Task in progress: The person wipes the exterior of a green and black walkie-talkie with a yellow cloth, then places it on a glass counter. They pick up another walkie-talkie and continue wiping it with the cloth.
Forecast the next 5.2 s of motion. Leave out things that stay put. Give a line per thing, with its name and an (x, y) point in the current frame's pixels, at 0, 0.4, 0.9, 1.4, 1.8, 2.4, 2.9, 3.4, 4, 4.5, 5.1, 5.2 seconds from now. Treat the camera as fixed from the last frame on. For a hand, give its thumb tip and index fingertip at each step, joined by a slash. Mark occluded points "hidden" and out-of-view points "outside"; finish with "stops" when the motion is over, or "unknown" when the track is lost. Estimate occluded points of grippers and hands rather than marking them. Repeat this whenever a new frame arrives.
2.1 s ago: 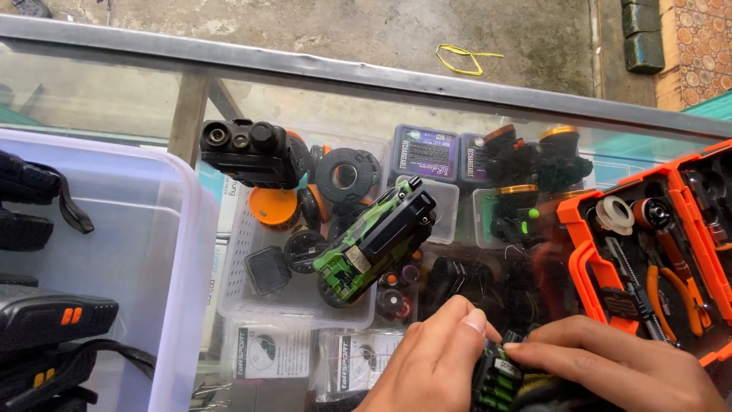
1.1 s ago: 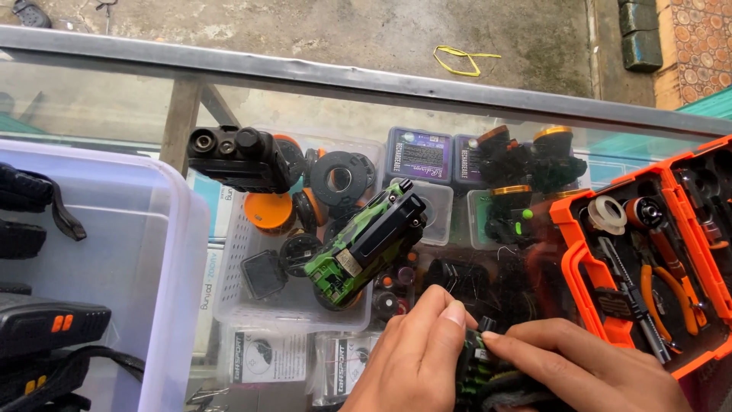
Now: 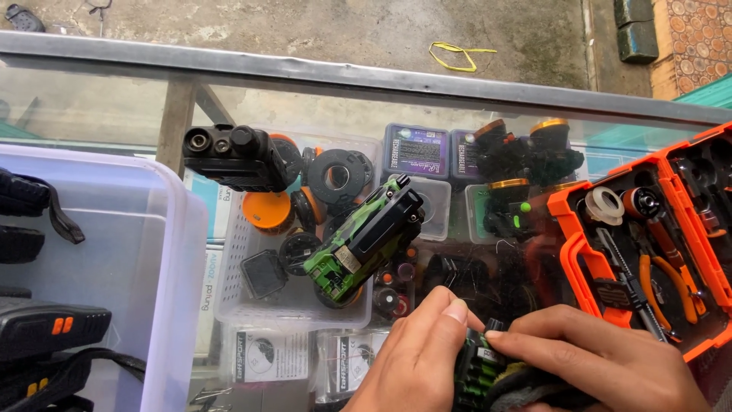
green and black camouflage walkie-talkie: (479, 370) (481, 364) (475, 359) (475, 373) (469, 366) (454, 376) (446, 367) (440, 354) (445, 357) (429, 368) (437, 358) (431, 355)
yellow and gray cloth: (526, 389) (518, 385) (500, 387) (532, 395) (509, 388) (535, 399) (533, 356) (516, 376) (490, 409) outside (511, 407) (511, 409)
left hand: (478, 287)/(499, 333) (476, 296)/(502, 341) (479, 307)/(509, 351) (457, 290)/(492, 334) (459, 294)/(498, 338) (426, 286)/(466, 316) (404, 263)/(445, 295) (385, 271)/(421, 286) (438, 324)/(435, 272) (401, 289)/(415, 263) (455, 307)/(435, 261) (451, 298)/(431, 268)
right hand: (533, 382)/(497, 334) (511, 390)/(475, 341) (486, 399)/(453, 347) (538, 395)/(501, 342) (505, 390)/(472, 337) (523, 396)/(484, 339) outside/(482, 408) unknown

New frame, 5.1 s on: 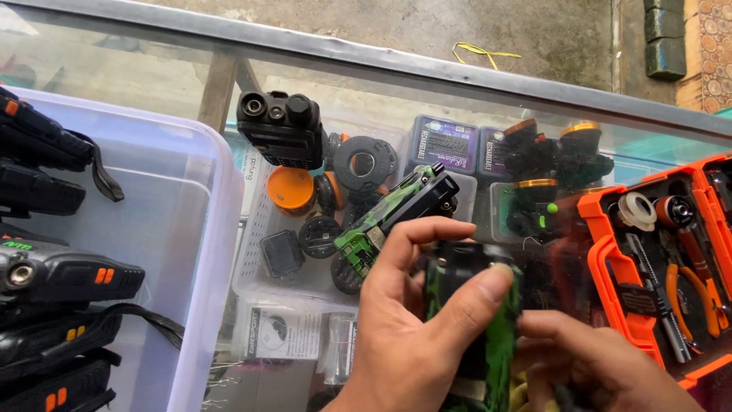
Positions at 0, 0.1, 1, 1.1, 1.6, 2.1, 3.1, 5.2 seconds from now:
green and black camouflage walkie-talkie: (476, 330) (469, 326) (453, 316) (454, 318) (457, 329) (482, 346) outside hidden
yellow and gray cloth: (528, 396) (529, 398) (498, 381) (488, 391) (522, 399) (509, 408) (552, 401) (549, 399)
left hand: (499, 279)/(477, 237) (494, 272)/(472, 243) (470, 261)/(448, 233) (478, 265)/(454, 246) (424, 228)/(419, 220) (476, 271)/(465, 235) (556, 390)/(540, 333) outside/(533, 362)
right hand: outside/(487, 331) (526, 404)/(498, 323) (476, 388)/(455, 313) (455, 400)/(444, 299) (488, 392)/(470, 288) (495, 401)/(474, 303) outside unknown

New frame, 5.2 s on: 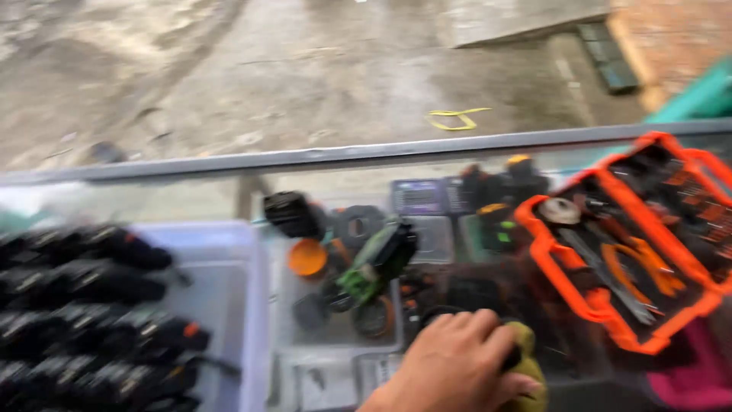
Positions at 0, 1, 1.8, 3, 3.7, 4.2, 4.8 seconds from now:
green and black camouflage walkie-talkie: (379, 263) (379, 263) (423, 265) (476, 309) (475, 311) (477, 312) (481, 315)
yellow and gray cloth: (520, 368) (476, 338) (482, 357) (543, 306) (537, 301) (539, 309) (529, 324)
left hand: (536, 383)/(506, 344) (441, 272)/(399, 223) (402, 253)/(402, 226) (502, 337)/(473, 274) (498, 325)/(469, 280) (467, 295)/(466, 278) (471, 292)/(474, 281)

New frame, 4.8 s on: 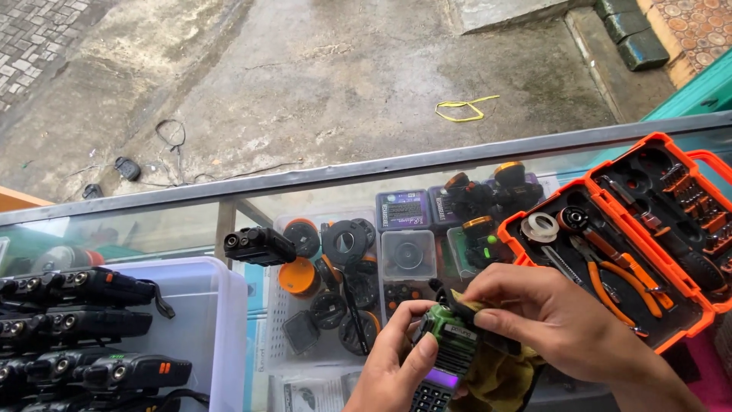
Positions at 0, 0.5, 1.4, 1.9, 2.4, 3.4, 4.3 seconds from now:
green and black camouflage walkie-talkie: (444, 357) (446, 358) (451, 364) (446, 363) (449, 364) (424, 366) hidden
yellow and gray cloth: (494, 366) (498, 368) (501, 374) (499, 371) (501, 346) (460, 330) (481, 323)
left hand: (432, 333)/(445, 313) (434, 335)/(446, 315) (442, 338)/(453, 321) (435, 334)/(449, 320) (463, 380)/(459, 327) (448, 376)/(444, 330) (458, 385)/(474, 380)
right hand: (475, 319)/(460, 316) (464, 319)/(478, 328) (457, 317)/(505, 330) (457, 312)/(498, 327) (500, 355)/(498, 357) (472, 378)/(448, 358) (498, 366)/(486, 370)

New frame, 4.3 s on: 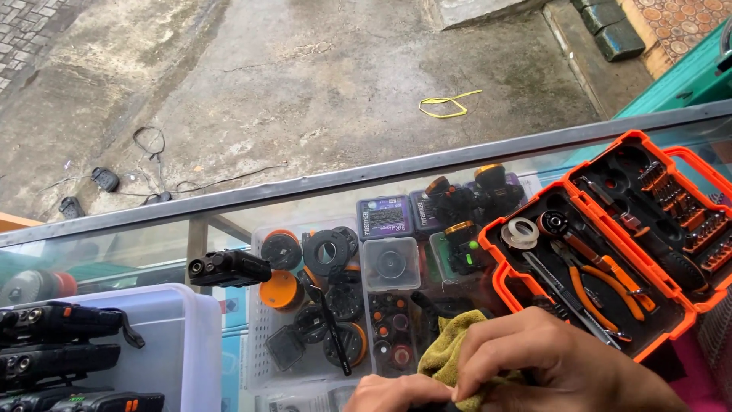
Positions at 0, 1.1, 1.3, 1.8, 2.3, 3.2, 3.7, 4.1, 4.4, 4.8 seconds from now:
green and black camouflage walkie-talkie: hidden (476, 407) (470, 404) (436, 388) outside outside outside outside outside outside
yellow and gray cloth: (455, 349) (463, 342) (469, 344) (457, 335) (453, 347) (490, 380) (463, 360) (468, 374) (476, 378) (475, 377)
left hand: (438, 408)/(455, 401) (455, 410)/(461, 392) (454, 402)/(451, 392) (433, 383)/(429, 363) (431, 408)/(433, 390) outside/(429, 391) outside/(417, 379) outside/(426, 400) outside/(432, 410) outside/(426, 407)
right hand: (473, 398)/(461, 400) (495, 386)/(488, 381) (512, 382)/(508, 381) (490, 406)/(472, 401) outside (558, 380)/(541, 372) outside outside (540, 343)/(516, 350) (541, 375)/(491, 382)

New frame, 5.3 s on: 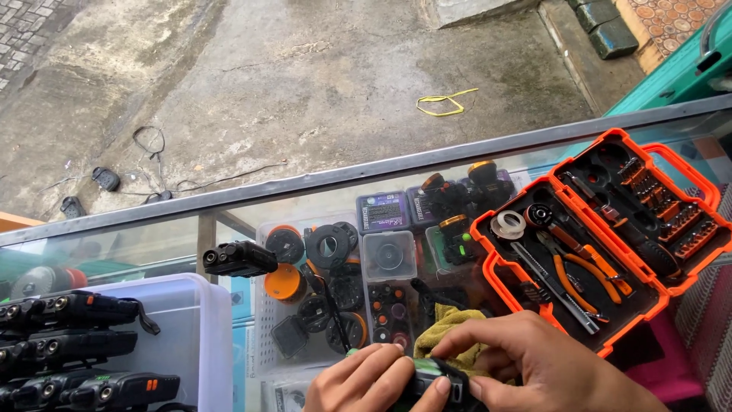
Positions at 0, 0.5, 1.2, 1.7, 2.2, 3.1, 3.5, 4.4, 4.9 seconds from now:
green and black camouflage walkie-talkie: (426, 383) (440, 392) (406, 378) (391, 405) (424, 403) (417, 396) (419, 401) (425, 397) (420, 394)
yellow and gray cloth: (455, 336) (463, 341) (448, 347) (454, 352) (489, 380) (471, 384) (472, 391) (476, 391) (470, 391)
left hand: (447, 377)/(417, 375) (448, 381)/(460, 378) (380, 368)/(409, 329) outside/(432, 385) outside/(460, 372) (442, 402)/(447, 361) (445, 410)/(449, 364) outside/(447, 359) outside/(449, 355)
right hand: (464, 380)/(436, 367) (461, 385)/(442, 372) (459, 404)/(455, 386) outside (518, 404)/(478, 372) (465, 384)/(421, 370) (478, 389)/(422, 373) (469, 387)/(418, 373) (464, 383)/(419, 367)

